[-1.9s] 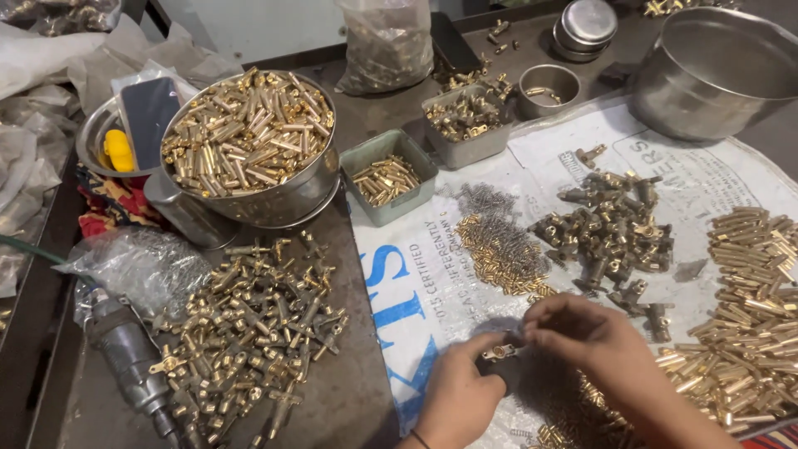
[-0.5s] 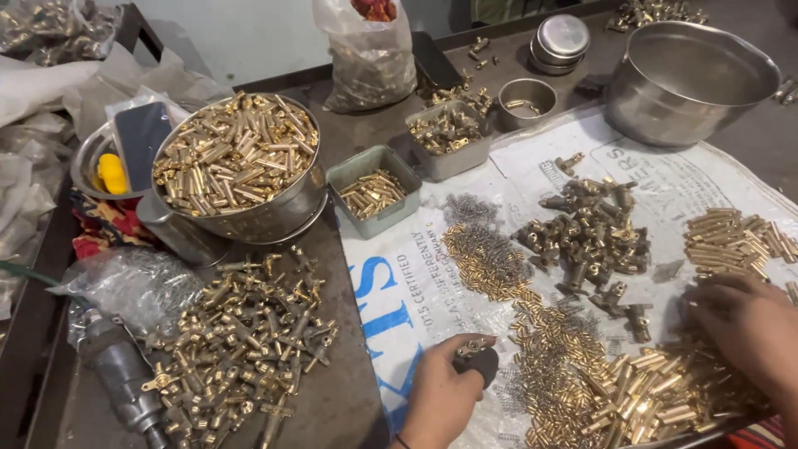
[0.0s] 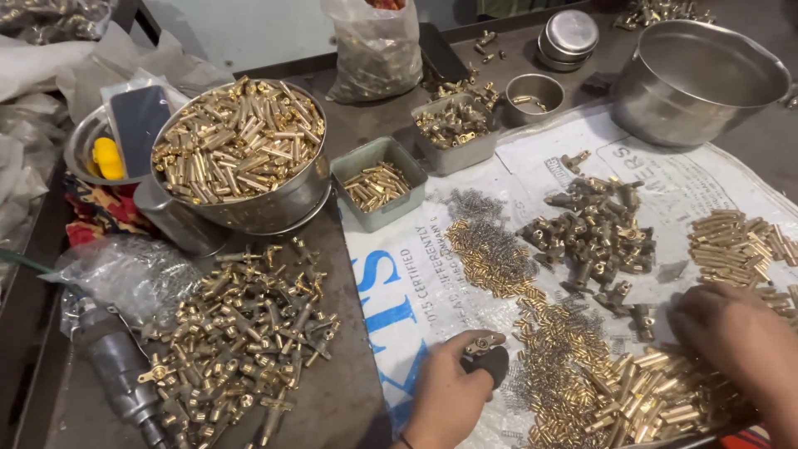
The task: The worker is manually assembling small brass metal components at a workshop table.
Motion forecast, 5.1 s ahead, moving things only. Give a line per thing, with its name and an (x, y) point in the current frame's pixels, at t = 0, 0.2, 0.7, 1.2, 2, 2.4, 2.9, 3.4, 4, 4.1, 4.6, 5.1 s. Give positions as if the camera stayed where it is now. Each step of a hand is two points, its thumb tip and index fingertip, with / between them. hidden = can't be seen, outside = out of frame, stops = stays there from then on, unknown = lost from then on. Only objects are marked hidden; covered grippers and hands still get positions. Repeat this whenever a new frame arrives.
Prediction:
first bunch of flanged brass fittings: (483, 344) (491, 349) (501, 364) (503, 368) (467, 371) (474, 376) (474, 391) (464, 346) (476, 357) (477, 363) (480, 351) (497, 368)
left hand: (490, 368)/(504, 341) (495, 373)/(501, 340) (507, 386)/(512, 357) (521, 389)/(528, 387) (451, 329)/(488, 362) (452, 356)/(464, 357) (484, 346)/(489, 379) (485, 345)/(493, 338) (494, 370)/(495, 339) (494, 376)/(493, 347) (491, 368)/(506, 348) (519, 381)/(510, 356)
right hand: (674, 318)/(680, 311) (651, 291)/(654, 281) (525, 341)/(520, 337) (521, 356)/(513, 351) (505, 329)/(502, 314) (504, 371)/(493, 350) (620, 318)/(637, 310) (530, 345)/(512, 324) (511, 353)/(507, 340) (511, 360)/(510, 350) (676, 298)/(680, 285) (526, 351)/(513, 344)

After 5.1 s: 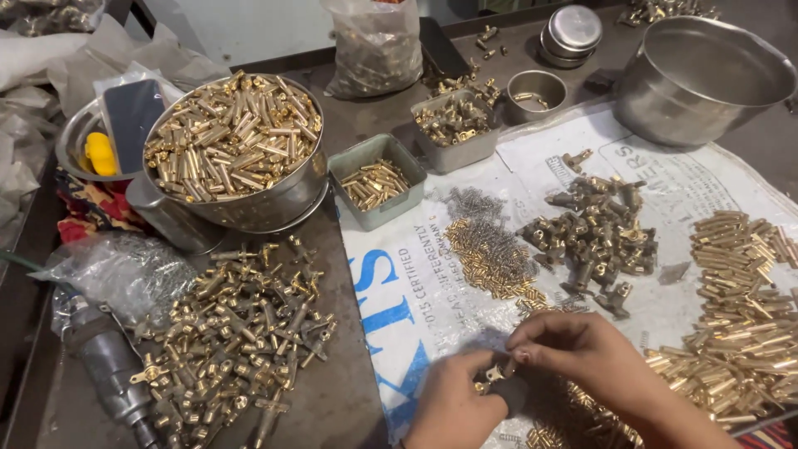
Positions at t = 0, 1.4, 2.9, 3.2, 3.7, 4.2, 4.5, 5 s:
first bunch of flanged brass fittings: (495, 375) (475, 388) (377, 341) hidden hidden hidden hidden hidden
second bunch of flanged brass fittings: hidden hidden hidden hidden (480, 332) (485, 331) (497, 336) (484, 328)
left hand: (517, 389)/(508, 362) (482, 343)/(497, 366) (368, 325)/(375, 304) (267, 300)/(239, 275) (495, 358)/(505, 331) (497, 352)/(510, 333) (493, 359)/(504, 336) (484, 356)/(507, 326)
right hand: (524, 358)/(511, 351) (511, 330)/(518, 320) (581, 307)/(589, 293) (601, 307)/(606, 277) (544, 300)/(548, 279) (537, 289)/(544, 274) (522, 335)/(514, 319) (600, 334)/(585, 307)

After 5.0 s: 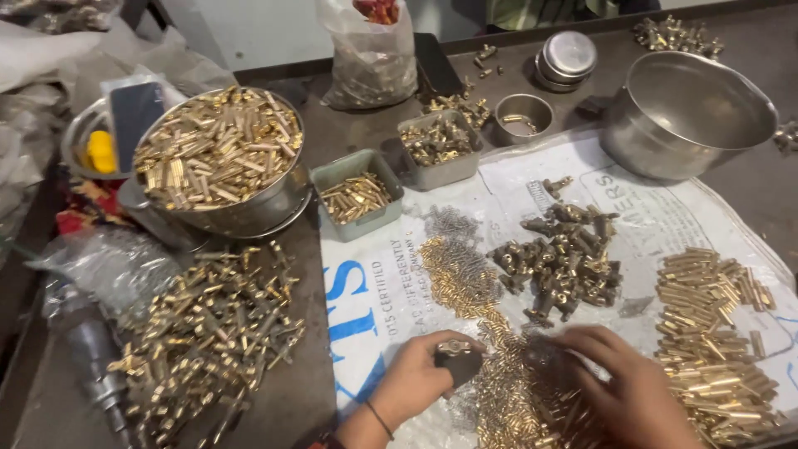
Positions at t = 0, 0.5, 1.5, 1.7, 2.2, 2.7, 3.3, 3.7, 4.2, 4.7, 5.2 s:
second bunch of flanged brass fittings: (454, 348) (436, 338) (451, 396) (433, 369) (441, 373) (438, 370) (444, 386) (449, 372) (452, 349) (455, 356) (463, 352)
left hand: (450, 376)/(476, 348) (457, 350)/(466, 343) (458, 362)/(465, 385) (437, 331)/(448, 357) (442, 333)/(456, 360) (430, 339)/(446, 359) (457, 352)/(455, 384) (454, 363)/(471, 358) (465, 367)/(467, 335) (462, 365)/(469, 319) (468, 369)/(470, 352)
right hand: (564, 365)/(554, 336) (576, 415)/(569, 388) (484, 371)/(474, 346) (491, 351)/(493, 332) (478, 368)/(479, 351) (455, 360)/(455, 344) (536, 323)/(539, 298) (533, 321)/(547, 305) (507, 325)/(504, 307) (515, 353)/(518, 333) (494, 354)/(488, 329)

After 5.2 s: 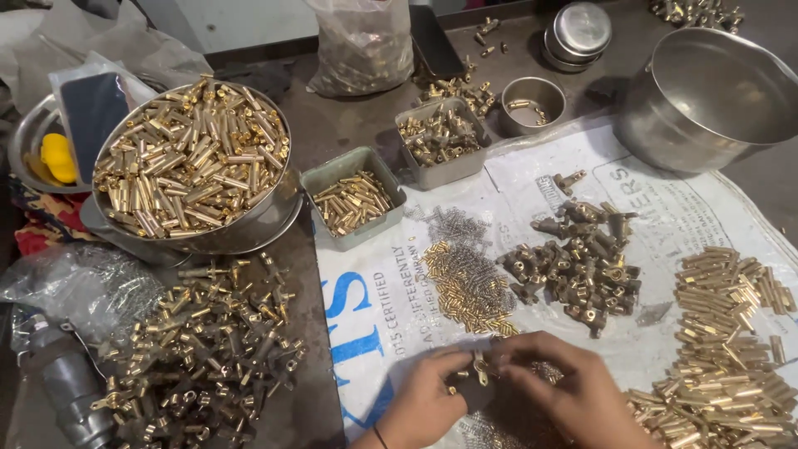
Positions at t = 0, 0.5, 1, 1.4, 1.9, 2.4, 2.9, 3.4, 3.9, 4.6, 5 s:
second bunch of flanged brass fittings: (474, 372) (470, 392) (458, 361) (469, 369) (468, 379) (460, 360) (423, 363) (445, 344) (450, 360) (466, 369) (448, 402)
left hand: (480, 391)/(481, 370) (488, 408)/(488, 387) (476, 381)/(479, 363) (471, 395)/(488, 376) (488, 405)/(497, 387) (474, 384)/(487, 362) (423, 338)/(436, 316) (449, 361)/(458, 335) (467, 382)/(474, 350) (474, 391)/(482, 368) (462, 389)/(467, 370)
right hand: (509, 376)/(500, 347) (497, 397)/(487, 384) (682, 322)/(686, 312) (500, 370)/(491, 353) (494, 371)/(487, 359) (546, 324)/(546, 303) (467, 388)/(447, 361) (485, 354)/(482, 337) (551, 327)/(546, 300) (495, 363)/(488, 353) (475, 384)/(467, 363)

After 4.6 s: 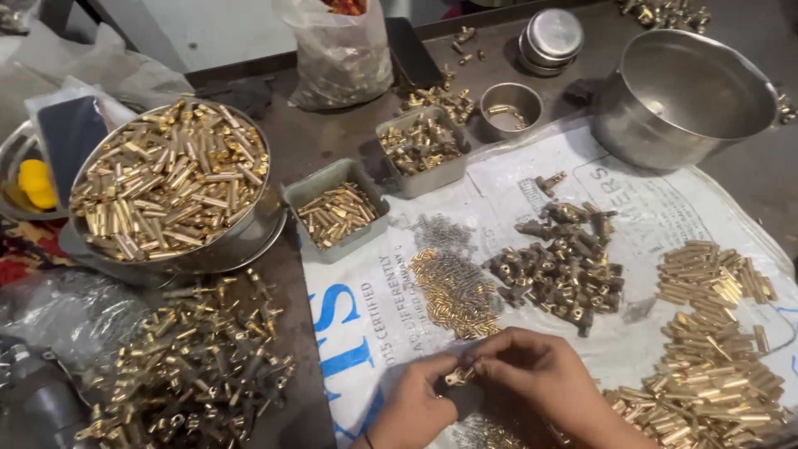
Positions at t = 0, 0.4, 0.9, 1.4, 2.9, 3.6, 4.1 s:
second bunch of flanged brass fittings: (459, 375) (443, 409) (438, 385) (438, 387) (449, 360) (455, 363) (464, 366)
left hand: (468, 397)/(475, 373) (456, 396)/(460, 376) (439, 344)/(456, 374) (432, 348)/(449, 362) (464, 384)/(467, 358) (466, 390)/(478, 371) (458, 392)/(476, 359)
right hand: (486, 368)/(480, 358) (467, 391)/(458, 370) (476, 382)/(469, 366) (473, 373)/(464, 356) (509, 346)/(513, 328) (512, 346)/(515, 331) (512, 357)/(502, 344)

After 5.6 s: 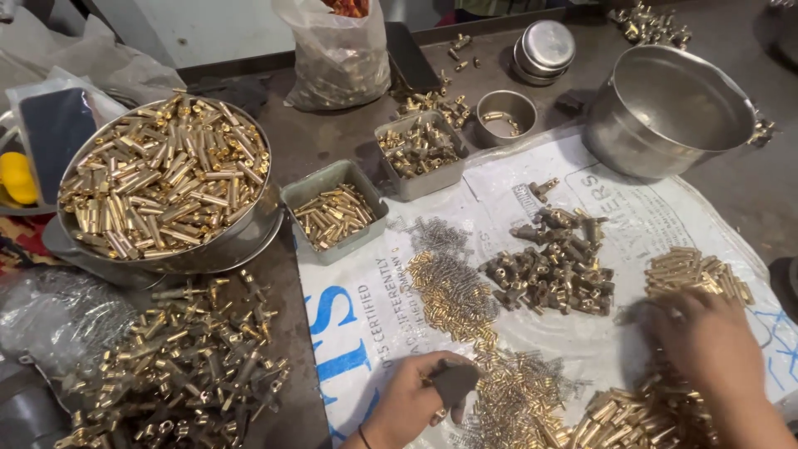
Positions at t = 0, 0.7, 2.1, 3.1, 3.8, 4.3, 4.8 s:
second bunch of flanged brass fittings: (444, 393) (452, 370) (439, 411) (441, 398) stops
left hand: (460, 380)/(476, 374) (465, 383)/(482, 370) (460, 384)/(470, 382) (447, 356)/(463, 379) (438, 349)/(453, 360) (444, 361)/(456, 364) (445, 356)/(455, 367)
right hand: (651, 315)/(662, 292) (632, 291)/(636, 282) (483, 385)/(476, 365) (496, 361)/(494, 346) (465, 382)/(464, 363) (465, 385)/(470, 370) (467, 390)/(465, 373)

